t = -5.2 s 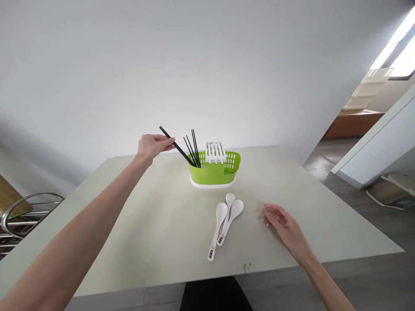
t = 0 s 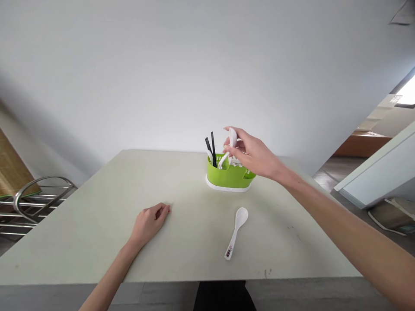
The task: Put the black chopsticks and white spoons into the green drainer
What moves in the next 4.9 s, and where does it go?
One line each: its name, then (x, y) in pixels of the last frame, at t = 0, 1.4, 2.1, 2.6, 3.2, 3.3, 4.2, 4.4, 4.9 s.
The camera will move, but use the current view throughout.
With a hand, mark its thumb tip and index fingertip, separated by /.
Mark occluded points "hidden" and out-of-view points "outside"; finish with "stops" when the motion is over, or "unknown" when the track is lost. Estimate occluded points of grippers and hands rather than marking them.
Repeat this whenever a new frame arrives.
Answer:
white spoon: (229, 147) (208, 161) (209, 158) (209, 158) (209, 156) (208, 156) hidden hidden (210, 159)
white spoon: (236, 231) (236, 231) (236, 231) (231, 224) (229, 153) (227, 154) (217, 164) stops
left hand: (169, 206)/(167, 217) (168, 207)/(165, 217) (171, 206)/(167, 215) (185, 188)/(183, 191) (212, 157)/(207, 154) (211, 160)/(206, 155) (214, 162)/(215, 156) (215, 163)/(215, 156) (183, 177)/(182, 175)
right hand: (228, 146)/(223, 133) (211, 167)/(212, 167) (247, 204)/(249, 201) (235, 199)/(236, 205) (234, 146)/(234, 149) (232, 148)/(232, 151) (218, 167)/(218, 167) (222, 168)/(221, 167) (251, 186)/(241, 182)

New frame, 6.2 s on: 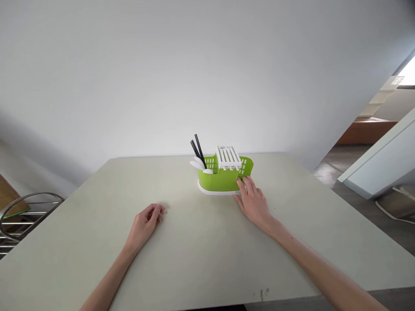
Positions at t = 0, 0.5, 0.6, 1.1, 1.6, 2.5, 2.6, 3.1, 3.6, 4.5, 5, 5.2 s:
green plastic drainer: (224, 175) (236, 171) (239, 171) (244, 167) (258, 165) (262, 161) (262, 161) (262, 161) (262, 161) (262, 161) (260, 164) (259, 165)
left hand: (161, 205)/(163, 214) (161, 206)/(162, 215) (158, 207)/(161, 215) (157, 207)/(159, 216) (154, 207)/(156, 216) (158, 204)/(159, 211) (157, 204)/(158, 210) (156, 203)/(157, 209) (157, 206)/(157, 211) (156, 217)/(148, 224) stops
right hand: (238, 193)/(236, 180) (250, 188)/(250, 175) (252, 187)/(252, 173) (256, 184)/(257, 172) (270, 181)/(273, 169) (269, 224)/(266, 208) (268, 223)/(266, 208) (268, 222)/(265, 207) (269, 225)/(267, 209) (269, 228)/(267, 211) (274, 184)/(277, 165) (273, 187)/(276, 168)

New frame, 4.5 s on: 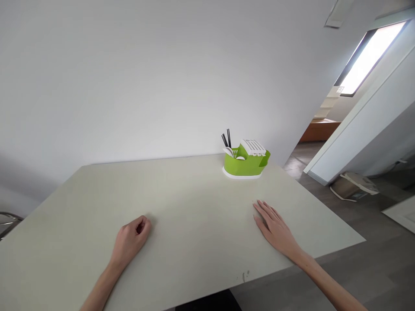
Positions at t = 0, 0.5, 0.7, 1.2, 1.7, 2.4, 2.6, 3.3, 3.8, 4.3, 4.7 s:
green plastic drainer: (245, 162) (244, 163) (244, 164) (232, 172) (205, 187) stops
bunch of black chopsticks: (226, 142) (226, 142) (226, 142) (226, 142) (226, 142) (180, 163) (180, 162) (144, 196) (95, 243) (84, 263) (86, 260)
left hand: (149, 224)/(140, 233) (149, 223)/(141, 233) (150, 223)/(143, 232) (150, 223)/(143, 233) (147, 193)/(150, 204) (190, 152)/(183, 159) (187, 150)/(184, 159) unknown
right hand: (256, 219)/(253, 205) (257, 181)/(259, 164) (257, 183)/(258, 166) (241, 194)/(242, 175) (220, 211)/(217, 189) (246, 215)/(241, 212) (246, 215)/(241, 214) (246, 216)/(242, 215) (246, 220)/(243, 217) stops

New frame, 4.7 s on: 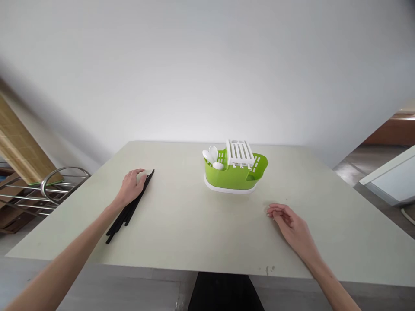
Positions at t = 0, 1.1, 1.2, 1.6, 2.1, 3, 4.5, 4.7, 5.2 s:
white spoon: (208, 157) (208, 157) (208, 157) (208, 157) (208, 157) (208, 157) (153, 209) (161, 193) (155, 197)
white spoon: (218, 166) (218, 166) (218, 166) (219, 161) (154, 175) (157, 181) (143, 195) stops
left hand: (147, 177)/(145, 173) (164, 193)/(165, 175) (183, 182)/(186, 171) (223, 161)/(218, 162) (158, 139)/(155, 154) (161, 183)/(154, 186) (171, 190)/(162, 194) (168, 191)/(162, 194) (182, 173)/(176, 177)

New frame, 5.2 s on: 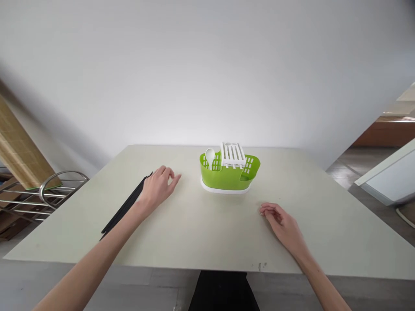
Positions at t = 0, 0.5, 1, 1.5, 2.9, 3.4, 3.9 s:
green plastic drainer: (228, 172) (228, 172) (228, 172) (228, 172) (170, 151) (165, 157) (155, 159)
white spoon: (210, 158) (208, 152) (164, 190) (159, 211) (158, 207) stops
left hand: (178, 175)/(172, 179) (206, 145)/(206, 148) (171, 165)/(170, 167) (171, 190)/(169, 195) (167, 141)/(168, 132) (157, 146)/(160, 138) (191, 214)/(195, 195)

